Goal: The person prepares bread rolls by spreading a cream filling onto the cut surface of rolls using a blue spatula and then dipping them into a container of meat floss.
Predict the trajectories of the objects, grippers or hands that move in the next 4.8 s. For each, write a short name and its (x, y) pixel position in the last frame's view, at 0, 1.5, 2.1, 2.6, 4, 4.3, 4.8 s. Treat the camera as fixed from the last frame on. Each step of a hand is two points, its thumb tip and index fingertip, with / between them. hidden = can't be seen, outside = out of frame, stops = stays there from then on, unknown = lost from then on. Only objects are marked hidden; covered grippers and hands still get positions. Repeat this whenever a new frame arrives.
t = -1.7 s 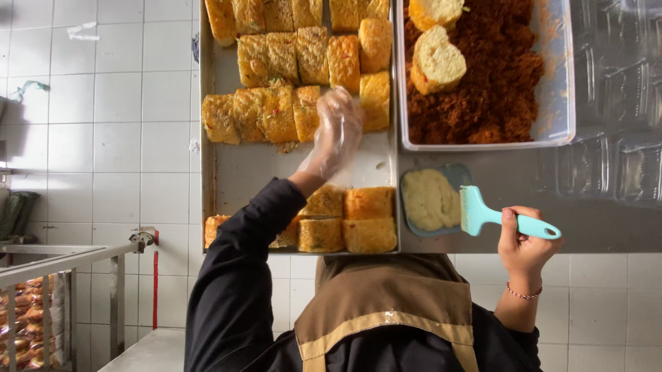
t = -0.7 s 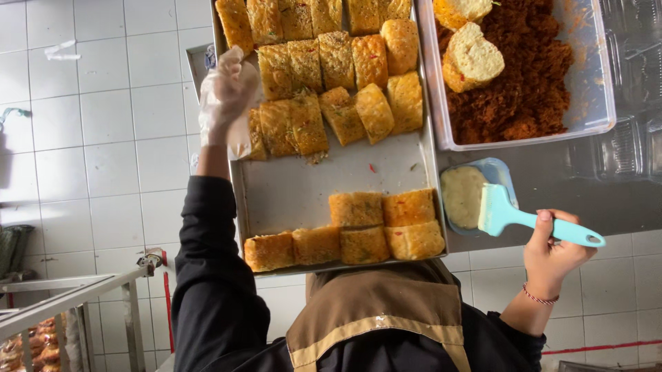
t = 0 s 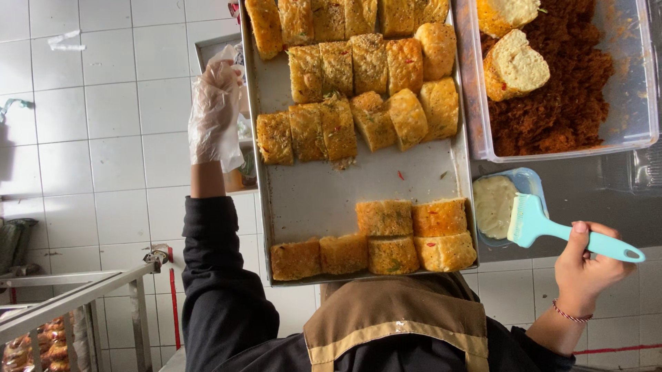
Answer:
light blue spatula brush: (564, 231) (559, 232) (564, 229) (561, 217) (564, 220) (565, 220) (566, 226)
sesame-topped bread roll: (369, 64) (363, 67) (359, 50) (321, 207) (330, 199) (343, 201) (337, 226)
left hand: (229, 68)/(236, 61) (370, 78)/(387, 27) (350, 75)/(350, 33) (337, 205)/(325, 185) (335, 227)/(336, 186) (351, 226)/(341, 177) (353, 175)/(347, 151)
right hand: (579, 231)/(579, 234) (571, 229)/(571, 236) (576, 231)/(575, 232) (576, 212)/(574, 217) (583, 218)/(579, 219) (583, 216)/(577, 221) (583, 220)/(577, 225)

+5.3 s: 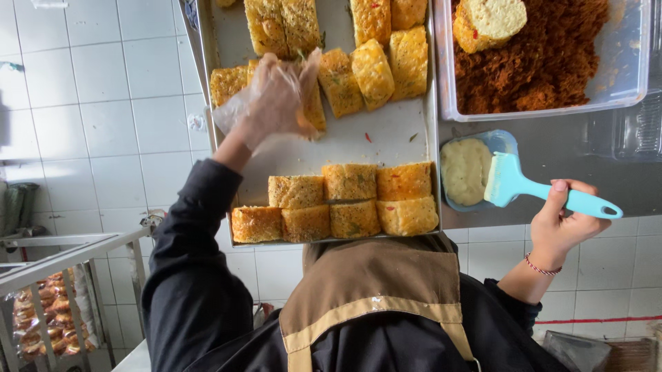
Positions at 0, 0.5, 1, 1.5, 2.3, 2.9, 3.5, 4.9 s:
herb-topped bread roll: (308, 105) (297, 90) (248, 162) (262, 168) (261, 177) (252, 170) stops
herb-topped bread roll: (339, 83) (339, 83) (339, 83) (339, 83) (339, 83) (336, 91) (318, 75) (318, 75)
left hand: (317, 136)/(298, 54) (306, 119)/(278, 23) (272, 165)/(242, 153) (276, 181)/(273, 124) (287, 155)/(265, 158) (358, 116)/(338, 37) (364, 69)/(347, 21) outside
right hand: (560, 185)/(555, 190) (561, 185)/(556, 189) (561, 177)/(556, 183) (563, 177)/(557, 180) (564, 181)/(557, 185) (570, 184)/(564, 189) (573, 174)/(568, 181) (568, 180)/(565, 187)

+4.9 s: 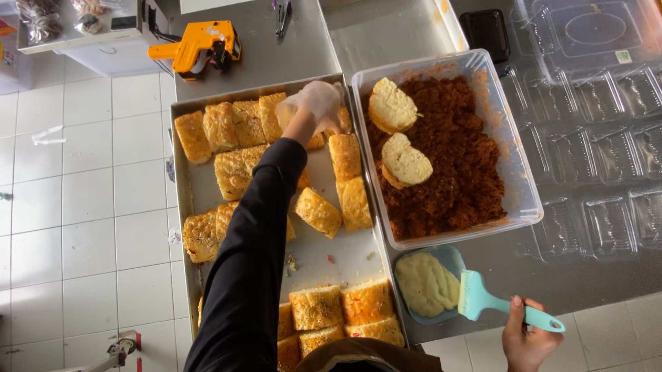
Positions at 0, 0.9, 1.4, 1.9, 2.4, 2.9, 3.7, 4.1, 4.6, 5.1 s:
light blue spatula brush: (504, 306) (505, 314) (510, 307) (507, 309) (509, 296) (497, 291) (496, 292) (501, 294) (497, 290) (495, 289)
golden bread roll: (227, 220) (227, 220) (227, 220) (227, 220) (227, 220) (252, 233) stops
herb-topped bread roll: (333, 116) (285, 108) (326, 254) (365, 275) stops
sesame-topped bread roll: (248, 122) (248, 122) (248, 122) (248, 122) (248, 122) (248, 122) (248, 122) (248, 122) (262, 128) (197, 131)
left hand: (338, 132)/(330, 92) (290, 116)/(244, 87) (328, 239)/(329, 222) (352, 248)/(361, 242) (282, 278)/(263, 220) (259, 255)/(251, 204) (266, 147)/(246, 111) (269, 144)/(254, 95) (268, 141)/(257, 112) (209, 135)/(181, 101)
right hand: (516, 297)/(516, 302) (516, 304)/(517, 309) (522, 297)/(521, 301) (521, 298)/(520, 300) (527, 294)/(524, 294) (509, 283)/(508, 284) (506, 283)/(507, 284) (511, 283)/(512, 290) (504, 281)/(506, 286) (506, 276)/(506, 282)

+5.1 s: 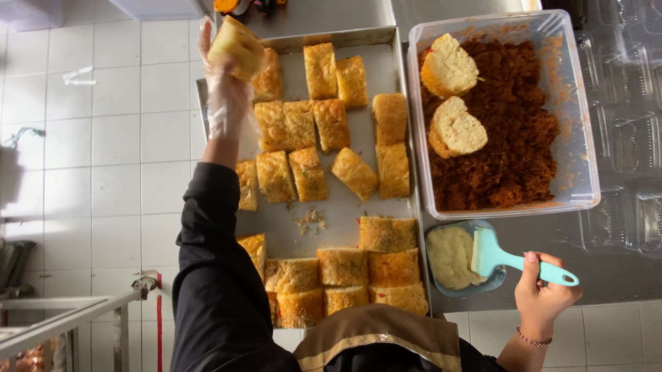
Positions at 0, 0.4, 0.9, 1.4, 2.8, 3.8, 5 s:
light blue spatula brush: (517, 262) (519, 259) (523, 270) (531, 273) (531, 257) (507, 273) (514, 280)
golden bread roll: (355, 173) (355, 173) (355, 173) (355, 173) (355, 173) (355, 173) (332, 215)
sesame-topped bread roll: (236, 48) (236, 69) (288, 60) (303, 67) (311, 84) stops
left hand: (245, 60)/(219, 19) (213, 78)/(229, 59) (301, 80)/(263, 28) (305, 85)/(306, 34) (315, 304)/(317, 274) (258, 184)/(246, 160) (341, 224)/(327, 199)
right hand: (532, 251)/(531, 257) (532, 251)/(531, 254) (538, 261)/(537, 266) (544, 262)/(543, 269) (550, 252)/(545, 256) (521, 259)/(518, 266) (529, 267)/(524, 275)

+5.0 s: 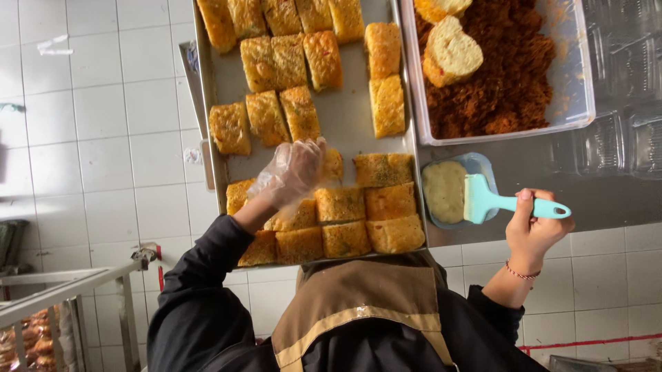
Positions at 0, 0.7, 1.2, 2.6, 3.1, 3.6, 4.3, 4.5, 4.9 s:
light blue spatula brush: (511, 204) (516, 205) (521, 224) (560, 184) (654, 166) (651, 162) (639, 166) (631, 167) (622, 146)
golden bread roll: (230, 128) (230, 128) (243, 119) (458, 189) (524, 177) (530, 178) (514, 169) (513, 171) (535, 175)
left hand: (334, 174)/(317, 150) (240, 154)/(212, 94) (244, 127)/(237, 98) (457, 216)/(397, 158) (509, 186)/(494, 163) (511, 177)/(496, 173) (500, 171)/(497, 155) (504, 174)/(486, 166) (539, 193)/(471, 157)
right hand: (525, 188)/(521, 198) (535, 196)/(531, 203) (542, 214)/(537, 222) (594, 165)/(576, 172) outside outside outside outside/(660, 160) outside/(647, 142)

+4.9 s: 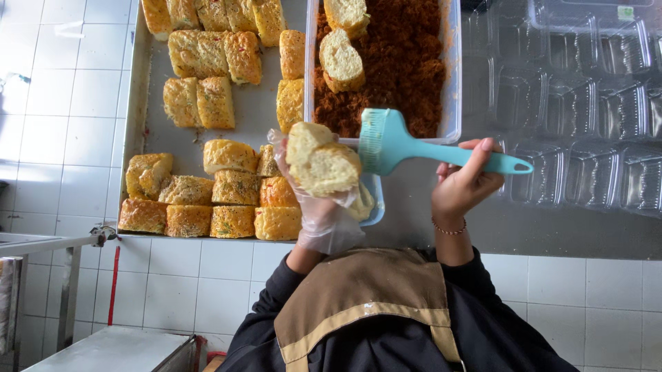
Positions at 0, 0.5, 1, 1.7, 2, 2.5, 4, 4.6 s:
light blue spatula brush: (439, 152) (418, 158) (366, 187) (411, 170) (413, 167) (412, 170) (503, 168) (484, 162)
golden bread roll: (323, 160) (318, 175) (269, 183) (317, 169) (315, 171) (310, 175) (346, 106) (340, 109)
left hand: (352, 185)/(298, 144) (318, 209)/(302, 150) (247, 214)/(261, 169) (332, 188)/(319, 137) (316, 189)/(312, 139) (305, 194)/(304, 152) (351, 110)/(332, 83) (220, 119)/(204, 55)
right hand: (490, 142)/(462, 151) (478, 142)/(451, 154) (379, 166)/(374, 174) (456, 153)/(431, 165) (453, 151)/(431, 161) (455, 158)/(433, 166) (569, 168)/(533, 178) (542, 158)/(511, 175)

